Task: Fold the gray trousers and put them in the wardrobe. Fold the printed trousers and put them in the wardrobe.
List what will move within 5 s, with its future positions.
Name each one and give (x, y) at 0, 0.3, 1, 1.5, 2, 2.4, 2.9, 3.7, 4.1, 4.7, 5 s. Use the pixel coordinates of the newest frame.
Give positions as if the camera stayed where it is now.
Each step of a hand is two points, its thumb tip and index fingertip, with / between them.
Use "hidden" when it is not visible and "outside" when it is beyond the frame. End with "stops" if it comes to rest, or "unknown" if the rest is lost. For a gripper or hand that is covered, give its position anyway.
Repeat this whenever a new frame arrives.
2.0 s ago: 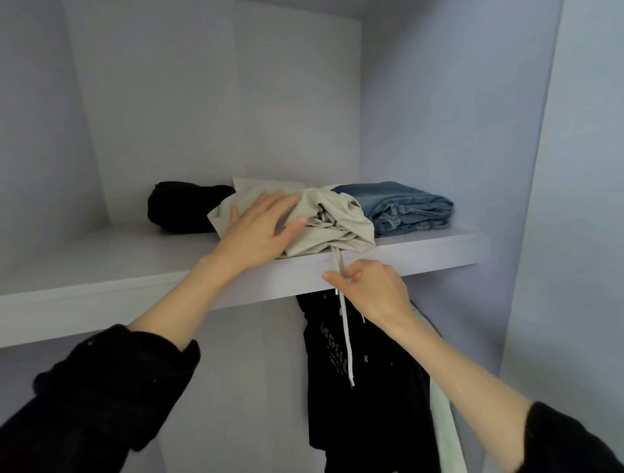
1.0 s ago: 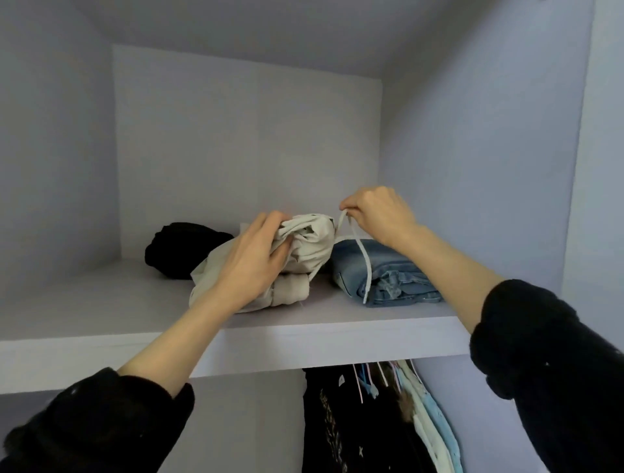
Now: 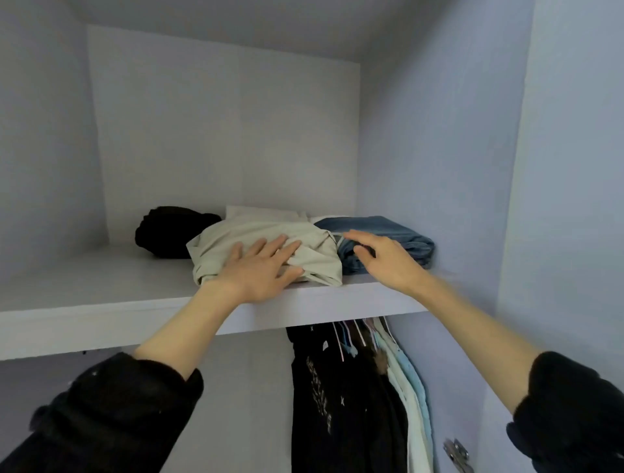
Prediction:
light gray drawstring trousers: (265, 245) (248, 261) hidden hidden hidden hidden hidden hidden hidden hidden hidden
left hand: (298, 266)/(298, 238) (357, 322)/(370, 281) unknown
right hand: (355, 246)/(340, 230) (420, 356)/(406, 325) unknown

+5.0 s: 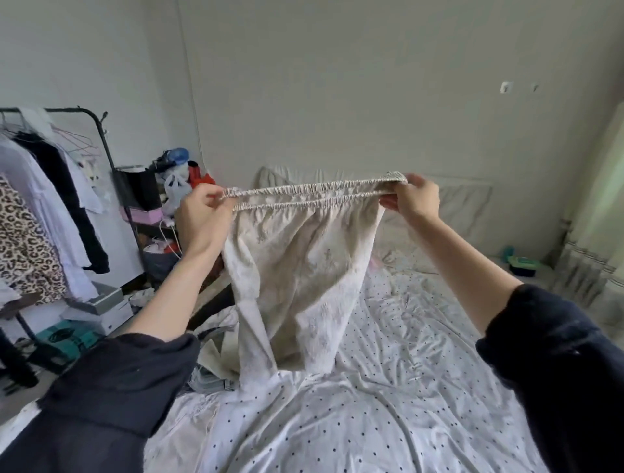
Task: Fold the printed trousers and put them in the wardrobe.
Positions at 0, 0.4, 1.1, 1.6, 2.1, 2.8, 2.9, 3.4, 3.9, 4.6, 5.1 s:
cream printed trousers: (293, 288) (311, 301) (292, 294) (387, 431) outside outside outside outside outside (406, 466) (370, 396)
left hand: (233, 194)/(228, 188) (261, 210)/(256, 216) (241, 212)/(237, 224) outside outside outside outside (397, 420)/(399, 418) (420, 403)/(425, 392) (307, 392)/(314, 388) (312, 326)/(317, 325)
right hand: (399, 191)/(387, 184) (406, 195)/(401, 201) (370, 199)/(358, 192) (532, 424)/(524, 423) outside outside outside outside (500, 472)/(504, 467) (360, 399)/(364, 378) (344, 367)/(353, 351)

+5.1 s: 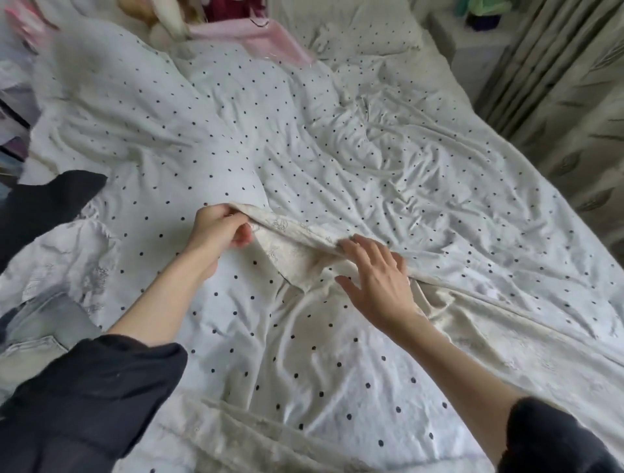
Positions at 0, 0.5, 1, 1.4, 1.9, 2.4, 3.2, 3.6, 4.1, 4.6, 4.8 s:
cream printed trousers: (458, 366) (459, 326) (447, 367) (453, 393) (455, 429) (444, 450) (295, 356) (326, 382) (436, 444) (473, 453) (471, 453)
left hand: (242, 221)/(253, 217) (239, 217)/(253, 214) (237, 268)/(255, 241) (283, 328)/(297, 319) (218, 303)/(230, 305) (187, 376)/(192, 367) (167, 329)/(162, 309) (145, 379)/(154, 351) (204, 459)/(220, 448) (175, 379)/(170, 379) (178, 368)/(184, 363)
right hand: (336, 275)/(342, 238) (365, 248)/(361, 245) (324, 324)/(324, 325) (326, 339)/(327, 325) (366, 334)/(357, 327) (322, 357)/(331, 369) (210, 231)/(215, 234) (232, 285)/(237, 252) outside (339, 407)/(342, 399) (353, 404)/(352, 404)

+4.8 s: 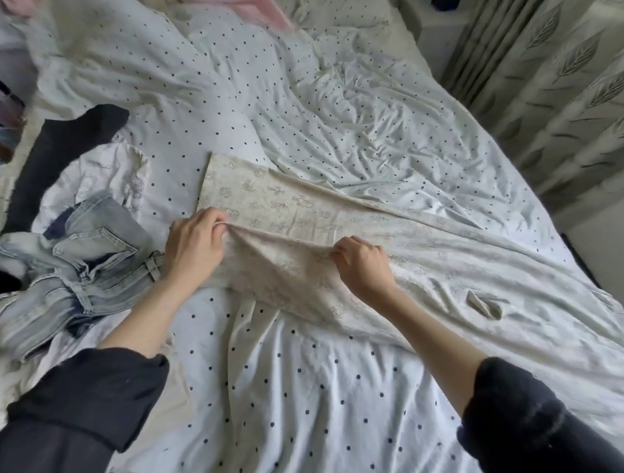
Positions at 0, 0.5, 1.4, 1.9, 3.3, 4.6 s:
cream printed trousers: (414, 288) (421, 311) (392, 293) (392, 293) (419, 303) (442, 272)
left hand: (217, 226)/(220, 224) (185, 297)/(194, 300) (206, 325)/(206, 294) (338, 346)/(338, 312) (515, 440)/(539, 427) (498, 239)/(485, 236)
right hand: (337, 244)/(336, 251) (350, 336)/(356, 344) (299, 379)/(300, 330) (422, 388)/(418, 355) outside outside

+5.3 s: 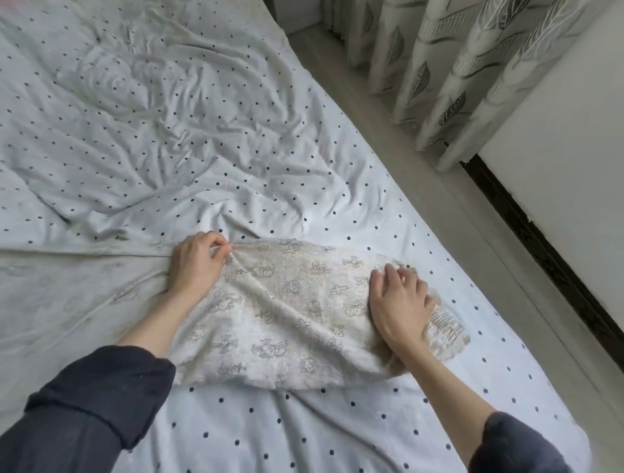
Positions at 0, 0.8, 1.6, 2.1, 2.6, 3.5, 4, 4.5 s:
cream printed trousers: (195, 312) (149, 334) (31, 347) (82, 297) (51, 295) (50, 320) (103, 327) (154, 305)
left hand: (228, 246)/(225, 248) (5, 433)/outside outside outside outside outside outside outside
right hand: (380, 271)/(383, 269) (110, 392)/(103, 353) outside (8, 244)/(19, 252) outside outside/(3, 300) (52, 300)/(50, 290) (60, 275)/(63, 282)

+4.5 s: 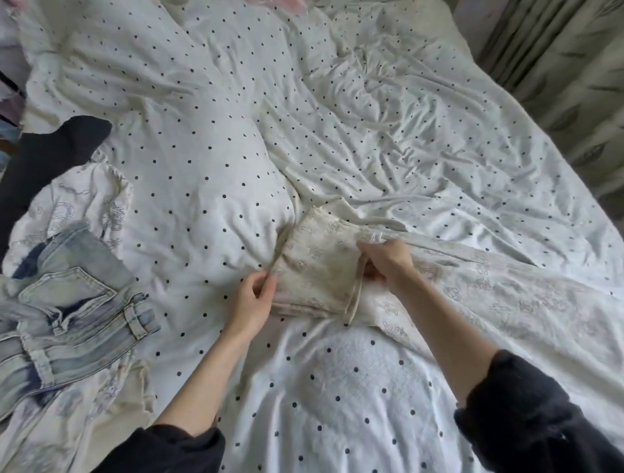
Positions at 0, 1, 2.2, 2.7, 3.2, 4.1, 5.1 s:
cream printed trousers: (468, 302) (461, 316) (574, 361) (514, 454) (489, 437) (569, 438) (602, 434)
left hand: (276, 276)/(276, 274) (283, 275)/(282, 274) (399, 319)/(405, 314) outside/(294, 410) (308, 419)/(302, 384) (448, 413)/(428, 383) (472, 433)/(459, 412)
right hand: (357, 248)/(362, 255) (340, 273)/(349, 246) (449, 310)/(456, 274) (367, 458)/(373, 397) (341, 448)/(353, 391) (581, 437)/(548, 405) (532, 414)/(508, 387)

